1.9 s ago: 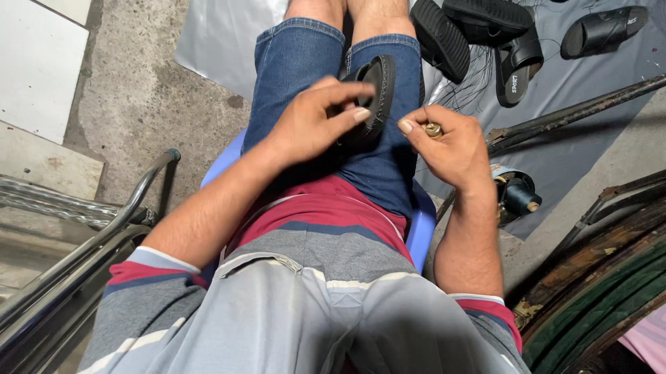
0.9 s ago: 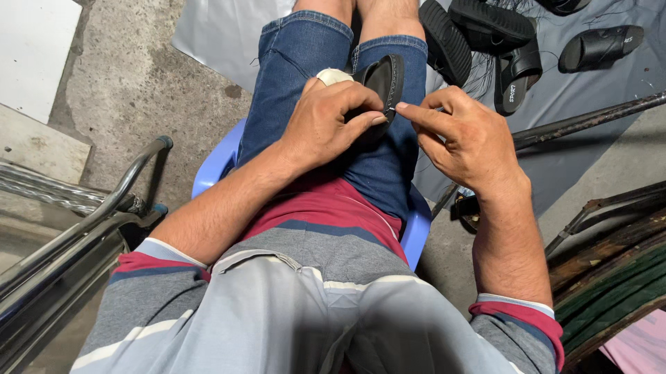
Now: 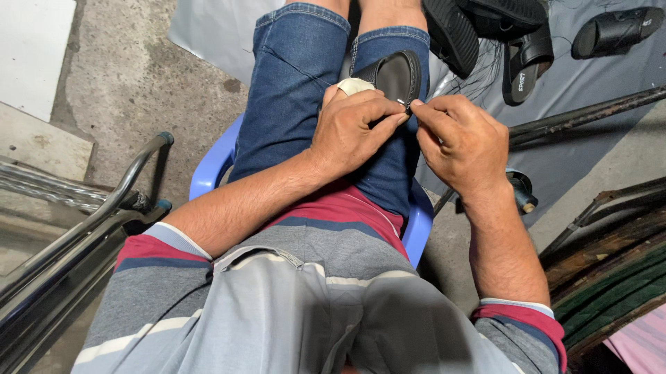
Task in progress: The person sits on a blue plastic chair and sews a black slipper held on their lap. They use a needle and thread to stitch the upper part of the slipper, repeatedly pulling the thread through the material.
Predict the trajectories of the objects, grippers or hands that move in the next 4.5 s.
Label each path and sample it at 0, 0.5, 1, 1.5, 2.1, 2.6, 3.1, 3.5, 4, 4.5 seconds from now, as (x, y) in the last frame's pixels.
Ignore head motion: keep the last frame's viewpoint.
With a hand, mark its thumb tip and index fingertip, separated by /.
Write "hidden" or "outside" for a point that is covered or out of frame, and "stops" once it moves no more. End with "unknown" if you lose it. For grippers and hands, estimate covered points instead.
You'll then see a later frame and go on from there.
black slipper: (387, 85) (390, 96) (388, 90) (379, 92) (378, 87) (365, 101) (372, 94) (373, 96) (357, 102) (376, 84)
brass-handled sewing awl: (404, 105) (398, 109) (422, 116) (446, 123) (412, 114) (432, 126) (432, 127) (445, 133) (431, 116) (393, 100)
black sewing thread: (297, 69) (293, 67) (353, 90) (403, 110) (373, 106) (365, 115) (393, 113) (395, 126) (289, 81) (296, 34)
left hand: (402, 117)/(404, 113) (369, 125)/(375, 126) (380, 116)/(407, 99) (377, 113)/(403, 89) (362, 104)/(373, 75) (341, 127)/(346, 126) (383, 132)/(386, 96) (377, 117)/(387, 84) (199, 24)/outside (382, 111)/(377, 107)
right hand: (424, 117)/(414, 110) (417, 126)/(409, 111) (421, 137)/(410, 110) (412, 113)/(414, 105) (392, 104)/(393, 97) (425, 109)/(430, 87) (413, 117)/(403, 108) (417, 125)/(418, 133) (439, 119)/(429, 92) (427, 118)/(401, 97)

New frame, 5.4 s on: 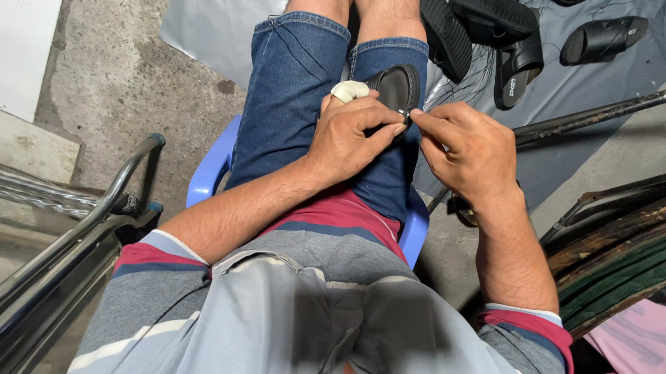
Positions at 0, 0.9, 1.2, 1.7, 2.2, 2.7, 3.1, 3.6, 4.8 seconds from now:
black slipper: (389, 93) (388, 108) (382, 110) (376, 110) (367, 119) (369, 116) (371, 120) (377, 112) (360, 120)
brass-handled sewing awl: (405, 113) (450, 137) (467, 146) (442, 128) (446, 116) (429, 127) (437, 133) (432, 129) (410, 129)
black sewing thread: (300, 52) (290, 57) (416, 116) (392, 119) (396, 117) (377, 125) (393, 126) (398, 123) (300, 103)
left hand: (398, 127)/(403, 122) (381, 124)/(401, 109) (386, 111)/(410, 94) (367, 136)/(387, 82) (362, 108)/(370, 101) (347, 150)/(351, 153) (373, 144)/(380, 108) (378, 136)/(383, 84) (227, 74)/(214, 62)
right hand: (428, 126)/(415, 119) (420, 142)/(408, 119) (442, 141)/(444, 108) (420, 121)/(414, 123) (451, 100)/(450, 100) (403, 117)/(403, 101) (414, 125)/(406, 118) (406, 120)/(404, 117) (424, 150)/(412, 126)

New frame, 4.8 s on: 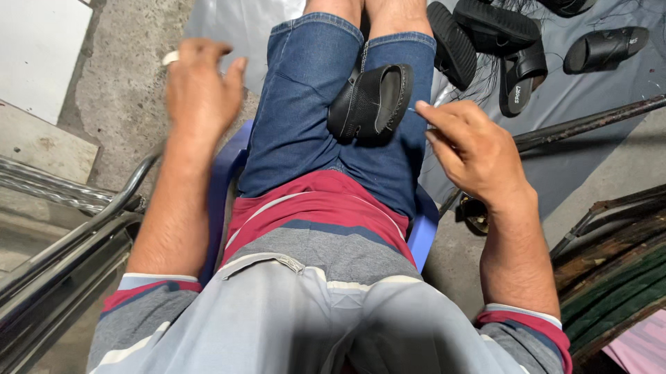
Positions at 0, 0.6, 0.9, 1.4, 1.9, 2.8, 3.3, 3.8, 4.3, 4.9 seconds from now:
black slipper: (370, 104) (379, 88) (382, 89) (383, 89) (392, 100) (392, 105) (385, 104) (382, 104) (386, 100) (386, 98)
brass-handled sewing awl: (418, 112) (398, 112) (400, 111) (403, 110) (405, 112) (444, 133) (442, 132) (535, 131) (436, 124) (437, 125)
black sewing thread: (312, 93) (297, 92) (296, 96) (299, 95) (290, 80) (296, 96) (393, 132) (426, 114) (395, 122) (401, 110)
left hand: (245, 64)/(233, 53) (390, 121)/(388, 114) (397, 119)/(401, 115) (401, 120)/(405, 116) (377, 129)/(378, 130) (384, 116)/(410, 81) (375, 133)/(392, 89) (369, 104)/(377, 108) (371, 162)/(372, 167) (385, 109)/(394, 92)
right hand: (432, 133)/(420, 108) (426, 132)/(406, 112) (429, 132)/(411, 116) (424, 126)/(413, 117) (426, 136)/(414, 112) (416, 126)/(421, 112) (420, 126)/(410, 125) (559, 99)/(564, 106) (411, 115)/(409, 111) (415, 119)/(413, 113)

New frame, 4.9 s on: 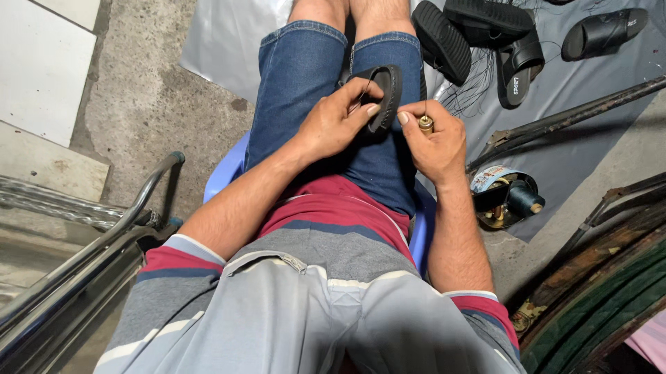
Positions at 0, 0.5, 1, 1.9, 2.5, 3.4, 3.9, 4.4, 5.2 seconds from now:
black slipper: (375, 100) (370, 105) (374, 98) (372, 86) (369, 87) (386, 100) (383, 100) (372, 96) (370, 100)
brass-handled sewing awl: (426, 123) (432, 134) (392, 109) hidden hidden (394, 106) (456, 135) (429, 123) (436, 119)
black sewing thread: (389, 110) (379, 112) (264, 67) (290, 84) (293, 86) (292, 78) (414, 112) (397, 114) (390, 117)
left hand: (374, 110)/(381, 93) (352, 99)/(354, 96) (376, 116)/(376, 90) (388, 114)/(391, 110) (390, 115)/(396, 110) (379, 107)/(389, 92) (380, 109)/(402, 91) (370, 133)/(379, 97) (359, 121)/(369, 118)
right hand: (404, 118)/(401, 113) (405, 131)/(398, 117) (419, 127)/(398, 110) (423, 125)/(404, 108) (423, 120)/(407, 110) (409, 122)/(403, 109) (429, 138)/(429, 103) (402, 124)/(398, 122) (428, 108)/(432, 72)

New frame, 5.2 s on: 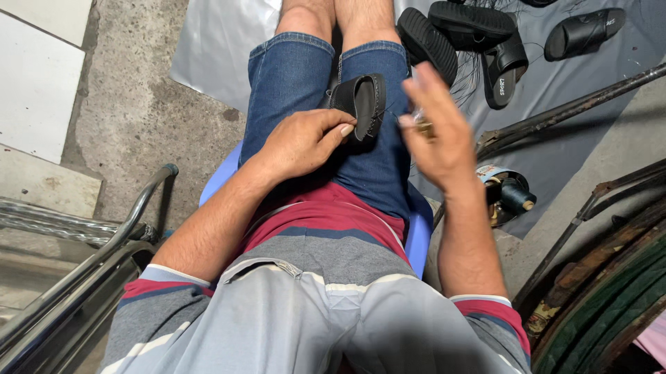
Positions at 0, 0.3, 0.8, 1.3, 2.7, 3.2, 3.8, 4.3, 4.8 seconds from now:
brass-handled sewing awl: (423, 123) (415, 122) (414, 121) (407, 124) (388, 112) (385, 109) (381, 106) (438, 127) (404, 125)
black sewing thread: (379, 123) (378, 127) (381, 112) (367, 117) (291, 96) (290, 93) (279, 87) (396, 108) (365, 127)
left hand: (348, 127)/(358, 124) (350, 162)/(366, 171) (364, 112)/(373, 101) (341, 104)/(345, 99) (379, 118)/(383, 112) (377, 120)/(381, 115) (363, 112)/(371, 92) (368, 108)/(389, 87) (355, 129)/(360, 81)
right hand: (415, 112)/(417, 78) (393, 117)/(391, 110) (394, 117)/(390, 113) (384, 127)/(381, 119) (411, 122)/(394, 111) (404, 119)/(392, 113) (396, 123)/(389, 107) (409, 132)/(414, 97) (380, 122)/(372, 118)

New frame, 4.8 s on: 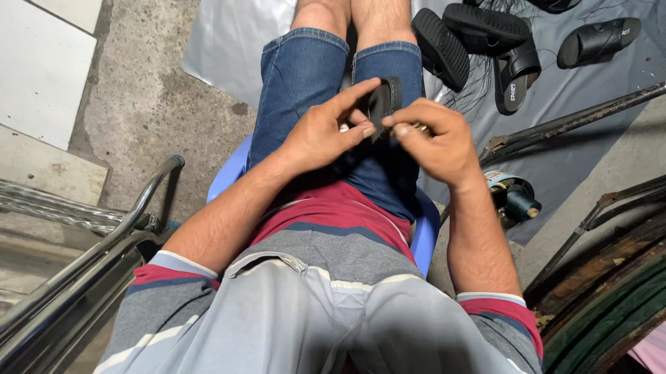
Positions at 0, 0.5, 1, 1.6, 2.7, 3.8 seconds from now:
black slipper: (379, 106) (376, 106) (379, 104) (381, 111) (362, 117) (367, 103)
brass-handled sewing awl: (420, 128) (558, 113) (433, 117) (441, 121) (426, 128) hidden
black sewing thread: (381, 128) (466, 94) (383, 145) (402, 109) (310, 94) (291, 103)
left hand: (370, 130)/(378, 81) (363, 116)/(372, 110) (363, 173)/(375, 183) (382, 113)/(392, 96) (292, 74)/(298, 65) (390, 131)/(391, 128)
right hand: (396, 124)/(389, 120) (599, 69)/(594, 72) (410, 111)/(407, 106) (417, 110)/(413, 105) (426, 136)/(422, 101) (416, 144)/(401, 126)

